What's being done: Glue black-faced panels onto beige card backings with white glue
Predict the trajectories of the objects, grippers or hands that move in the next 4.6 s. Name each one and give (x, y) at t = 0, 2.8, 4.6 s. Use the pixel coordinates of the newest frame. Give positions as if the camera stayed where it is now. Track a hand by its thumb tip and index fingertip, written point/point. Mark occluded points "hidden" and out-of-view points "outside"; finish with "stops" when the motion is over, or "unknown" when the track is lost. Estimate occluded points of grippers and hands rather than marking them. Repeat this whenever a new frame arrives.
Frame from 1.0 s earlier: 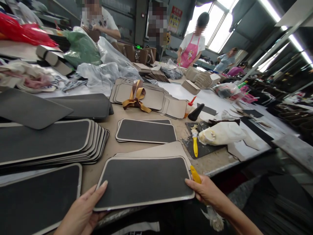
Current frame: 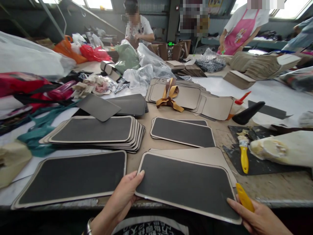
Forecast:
black-faced panel with beige border: (186, 185) (106, 173) (113, 164)
yellow-handled glue brush: (246, 201) (129, 165) (213, 181)
left hand: (149, 173)/(152, 174) (21, 180)/(38, 179) (145, 199)/(147, 185)
right hand: (225, 199)/(239, 215) (114, 175)/(129, 179) (215, 164)/(206, 173)

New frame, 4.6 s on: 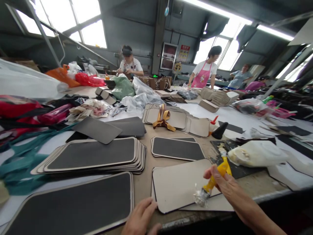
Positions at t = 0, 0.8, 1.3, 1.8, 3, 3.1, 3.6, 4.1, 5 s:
yellow-handled glue brush: (212, 182) (198, 168) (231, 169) (192, 185) (242, 176) (236, 179) (217, 198) (192, 188) (230, 167)
left hand: (157, 221)/(158, 204) (164, 208)/(165, 198) unknown
right hand: (211, 167)/(206, 179) (198, 163)/(195, 170) (229, 169)/(225, 168) (191, 184)/(184, 185) (238, 169)/(235, 176) (232, 175)/(230, 179) (213, 191)/(209, 198) (192, 182)/(189, 189) (231, 165)/(225, 167)

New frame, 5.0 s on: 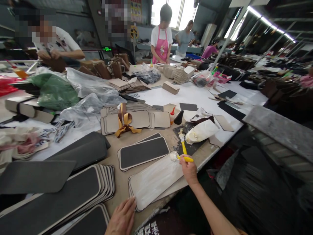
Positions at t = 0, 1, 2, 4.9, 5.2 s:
yellow-handled glue brush: (182, 158) (159, 185) (188, 156) (191, 187) (187, 163)
black panel sheet: (35, 177) (35, 177) (35, 177) (154, 211) (162, 184)
right hand: (181, 157)/(180, 158) (157, 184)/(156, 184) (188, 155)/(187, 156) (183, 188)/(185, 194) (183, 165)/(185, 168)

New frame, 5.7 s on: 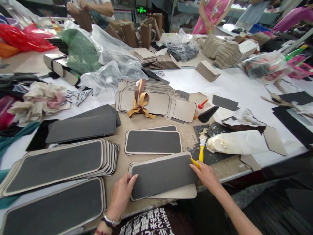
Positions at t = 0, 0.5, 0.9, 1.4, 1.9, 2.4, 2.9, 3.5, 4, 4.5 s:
yellow-handled glue brush: (196, 164) (194, 162) (196, 161) (190, 167) stops
black panel sheet: (164, 176) (163, 174) (168, 173) (157, 176) (156, 176) (159, 176) (157, 177) (156, 178) (156, 178) (158, 176)
left hand: (135, 176)/(132, 185) (136, 175)/(132, 184) (136, 175)/(133, 183) (128, 175)/(124, 183) stops
right hand: (192, 165)/(194, 167) (192, 163)/(193, 164) (192, 163)/(195, 162) (187, 167)/(189, 169) stops

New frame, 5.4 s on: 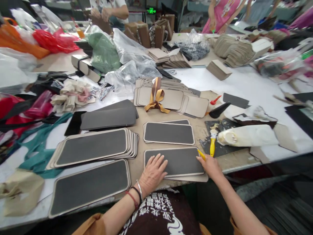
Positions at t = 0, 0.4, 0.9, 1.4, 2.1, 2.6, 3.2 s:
yellow-handled glue brush: (202, 156) (202, 156) (201, 156) (204, 168) (200, 166) (199, 165) (208, 161)
left hand: (165, 172)/(167, 163) (167, 173)/(174, 163) (169, 175)/(174, 163) (170, 176)/(174, 163) (184, 173)/(184, 158) (148, 166)/(145, 155) (147, 159)/(145, 155)
right hand: (199, 157)/(200, 159) (199, 158)/(201, 158) (199, 158)/(200, 159) (193, 155)/(193, 161) (187, 155)/(189, 159) (187, 153)/(190, 158) (198, 154)/(201, 155)

